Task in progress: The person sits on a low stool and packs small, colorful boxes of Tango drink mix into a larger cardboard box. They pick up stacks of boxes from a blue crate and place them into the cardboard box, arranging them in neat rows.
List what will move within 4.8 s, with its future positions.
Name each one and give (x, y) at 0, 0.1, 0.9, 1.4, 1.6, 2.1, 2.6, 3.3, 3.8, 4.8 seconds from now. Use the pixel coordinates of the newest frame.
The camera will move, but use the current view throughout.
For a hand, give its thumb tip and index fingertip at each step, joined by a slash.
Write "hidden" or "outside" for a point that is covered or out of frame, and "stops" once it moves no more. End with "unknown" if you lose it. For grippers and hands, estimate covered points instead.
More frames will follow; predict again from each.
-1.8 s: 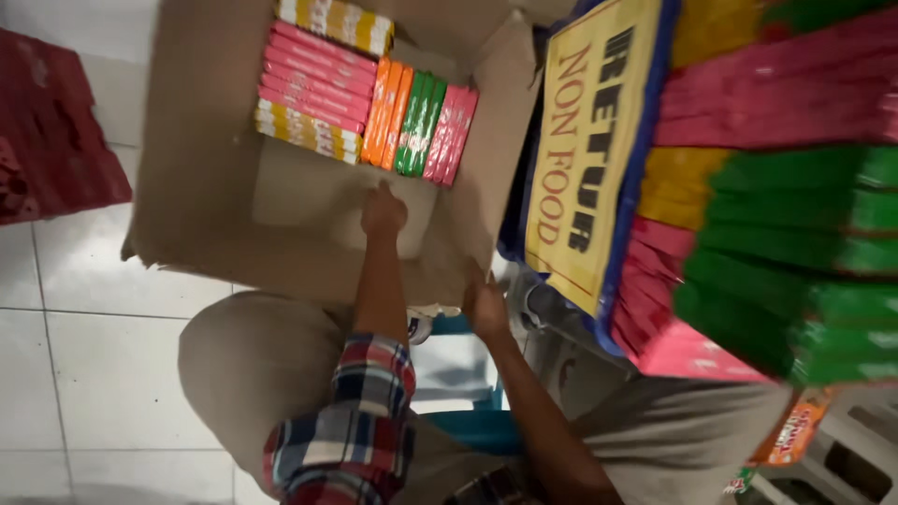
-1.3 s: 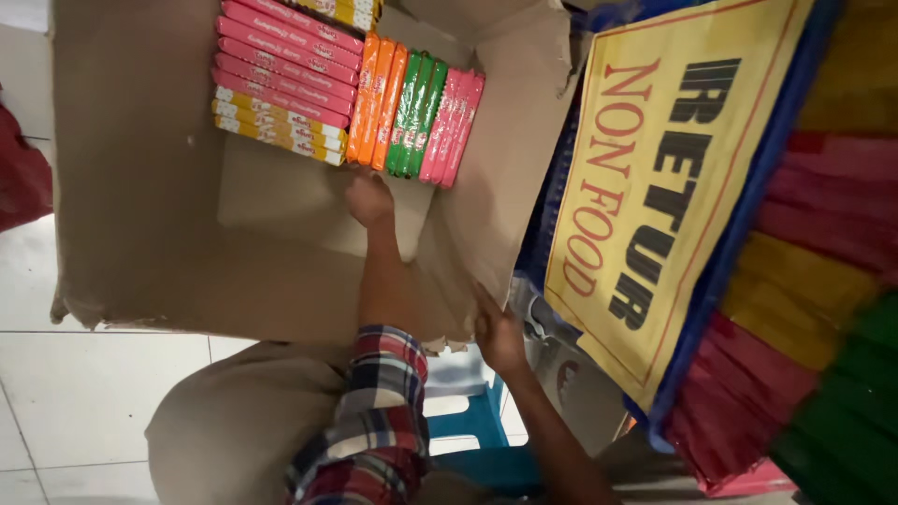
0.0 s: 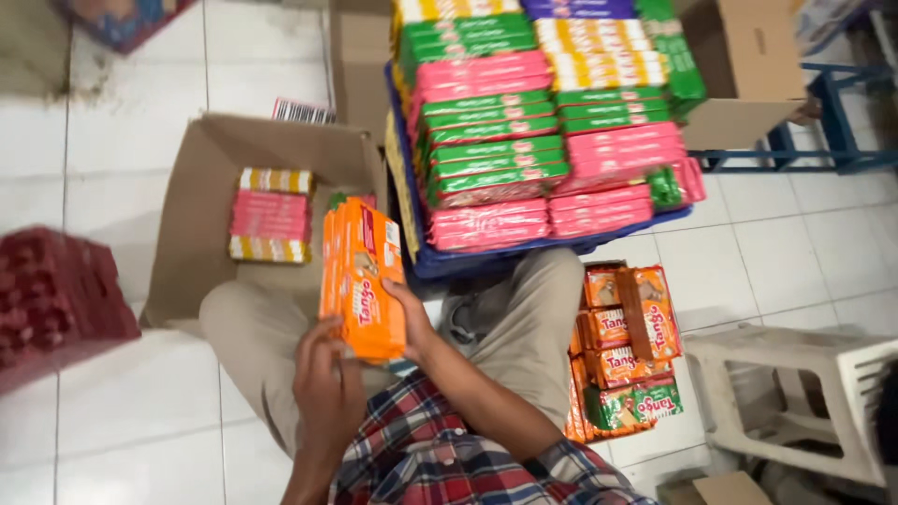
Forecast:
orange Tango pack stack: (365, 281) (381, 284) (561, 74) (496, 63) (491, 71) (476, 53) (434, 26) outside stops
left hand: (342, 356)/(347, 347) (353, 360)/(360, 358) (418, 307)/(416, 301) (394, 313)/(394, 302) (408, 301)/(404, 296) (386, 302)/(386, 296) (361, 302)/(364, 300) (363, 303)/(364, 301) (369, 303)/(367, 308) (356, 250)/(356, 230)
right hand: (385, 286)/(360, 284) (399, 292)/(374, 292) (544, 82)/(578, 21) (483, 101)/(518, 59) (472, 103)/(507, 43) (456, 71)/outside (414, 46)/outside outside (422, 29)/outside (400, 329)/(404, 321)

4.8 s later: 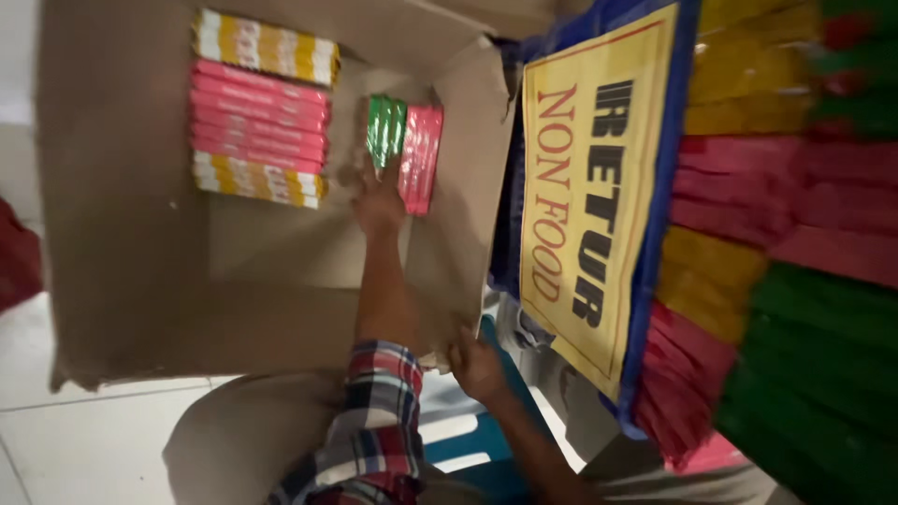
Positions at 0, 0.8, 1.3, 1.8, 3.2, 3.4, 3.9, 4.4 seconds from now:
green Tango pack stack: (384, 133) (361, 158) (379, 242) outside outside outside outside outside
left hand: (390, 187)/(395, 156) (383, 194)/(340, 165) (379, 293)/(318, 250) outside (578, 475)/(581, 410) (576, 477)/(584, 414) (567, 465)/(581, 407) (467, 288)/(470, 269)
right hand: (450, 345)/(456, 329) (452, 350)/(451, 316) (449, 363)/(458, 310) outside/(779, 459) outside outside unknown

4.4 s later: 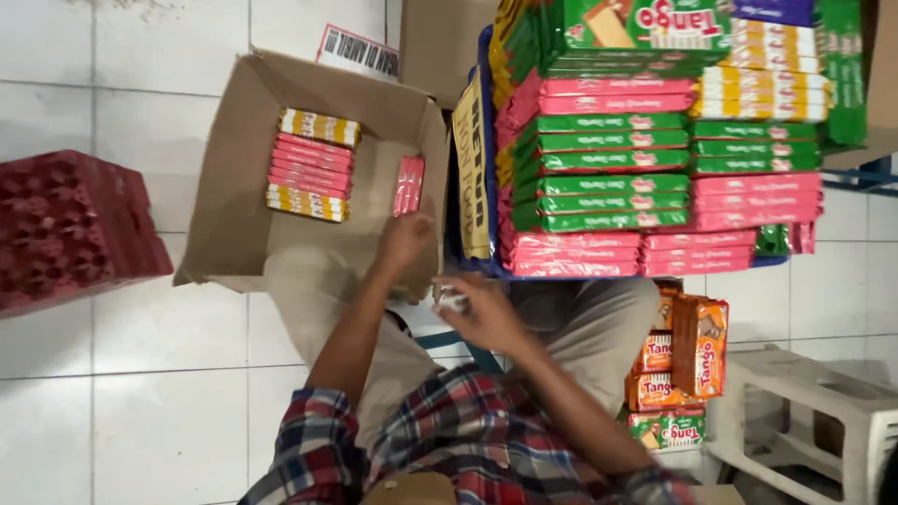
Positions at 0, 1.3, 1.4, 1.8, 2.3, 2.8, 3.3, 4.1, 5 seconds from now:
pink Tango pack stack: (408, 187) (398, 191) (394, 197) (379, 189) (502, 233) (674, 112) (652, 116) (666, 107) (666, 107)
left hand: (430, 230)/(433, 218) (409, 213)/(396, 210) (405, 211)/(395, 220) (379, 217)/(361, 207) (417, 273)/(406, 227) (416, 316)/(417, 293) (412, 310)/(411, 291) (422, 314)/(406, 303) (336, 249)/(330, 239)
right hand: (437, 312)/(432, 283) (435, 291)/(438, 263) (431, 291)/(433, 265) (406, 251)/(432, 215) (490, 280)/(551, 196) (672, 113)/(665, 90) (598, 165)/(635, 78) (601, 154)/(586, 112) (437, 295)/(441, 266)

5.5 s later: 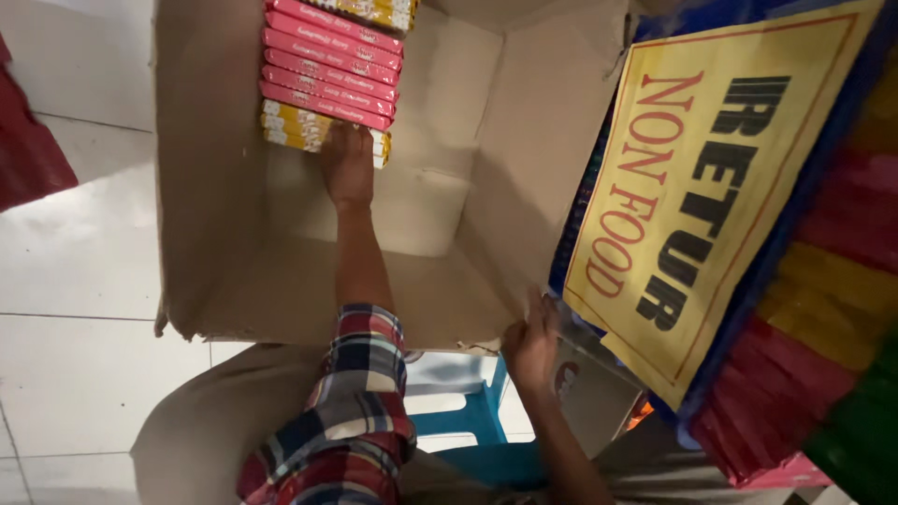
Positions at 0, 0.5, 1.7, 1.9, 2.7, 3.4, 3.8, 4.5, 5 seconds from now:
yellow and white Tango pack stack: (323, 135) (330, 147) outside outside outside outside outside stops
pink Tango pack stack: (327, 91) (327, 91) (327, 91) (327, 91) (327, 91) (327, 91) (327, 91) (327, 91) (329, 118)
left hand: (361, 136)/(361, 127) (360, 146)/(365, 138) outside outside/(584, 435) (584, 485)/(581, 424) (580, 470)/(576, 418) (501, 352)/(493, 305) (350, 165)/(345, 117) (352, 137)/(357, 122)
right hand: (522, 325)/(530, 289) (524, 317)/(537, 282) outside outside outside outside (582, 484)/(595, 479) (461, 363)/(431, 344) (473, 366)/(439, 335)

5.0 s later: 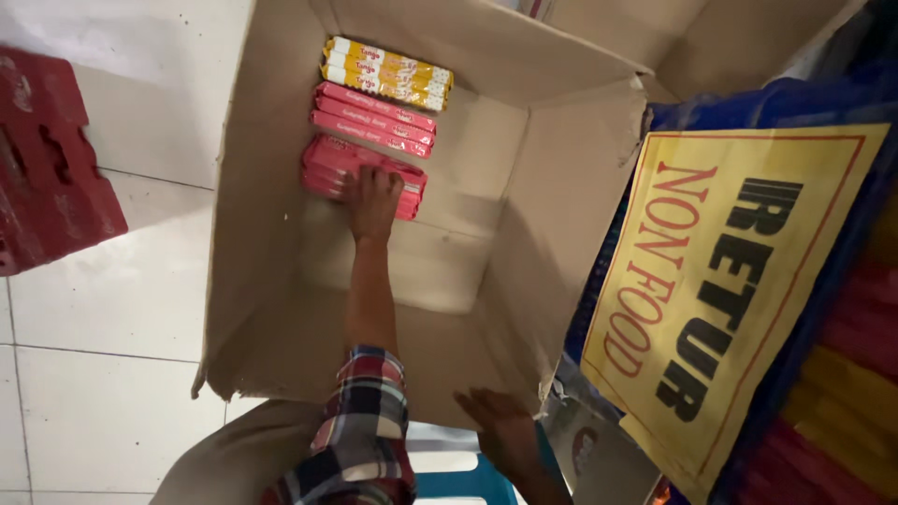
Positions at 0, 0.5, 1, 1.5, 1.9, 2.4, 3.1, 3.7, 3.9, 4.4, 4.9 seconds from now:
pink Tango pack stack: (363, 177) (389, 197) (460, 210) outside outside outside outside outside outside stops
left hand: (384, 193)/(389, 179) (401, 215)/(414, 177) (457, 237)/(424, 181) outside outside outside/(721, 425) (668, 437)/(632, 386) (735, 488)/(701, 381) outside/(727, 389) (509, 292)/(502, 253) (371, 202)/(373, 170)
right hand: (491, 429)/(458, 394) (489, 423)/(460, 390) (471, 404)/(512, 342) outside outside unknown

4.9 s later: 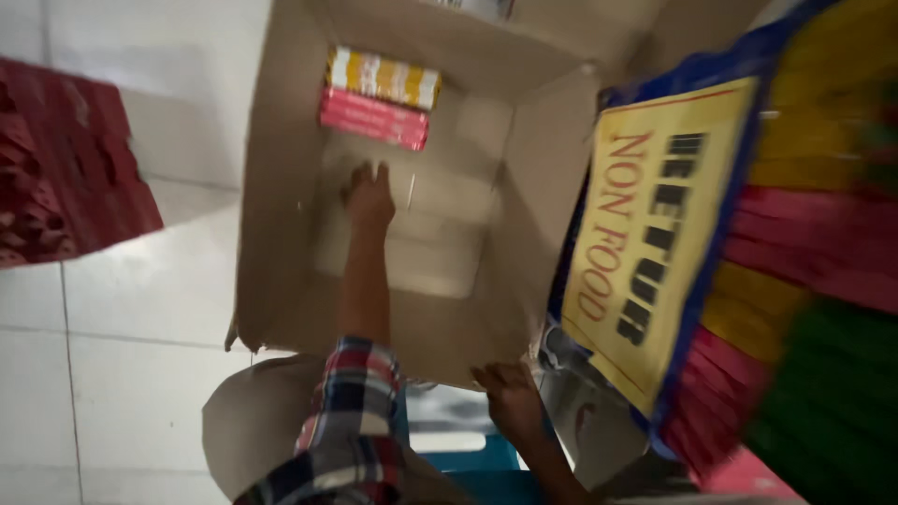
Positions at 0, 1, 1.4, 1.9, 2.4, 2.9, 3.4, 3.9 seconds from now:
pink Tango pack stack: (375, 119) (413, 130) (431, 301) outside outside outside outside outside
left hand: (380, 192)/(381, 163) (421, 130)/(381, 106) (409, 292)/(331, 258) outside (727, 466)/(688, 343) outside/(757, 382) (736, 443)/(720, 359) (753, 457)/(689, 323)
right hand: (495, 387)/(474, 370) (481, 366)/(465, 339) (471, 454)/(525, 404) outside outside outside outside outside

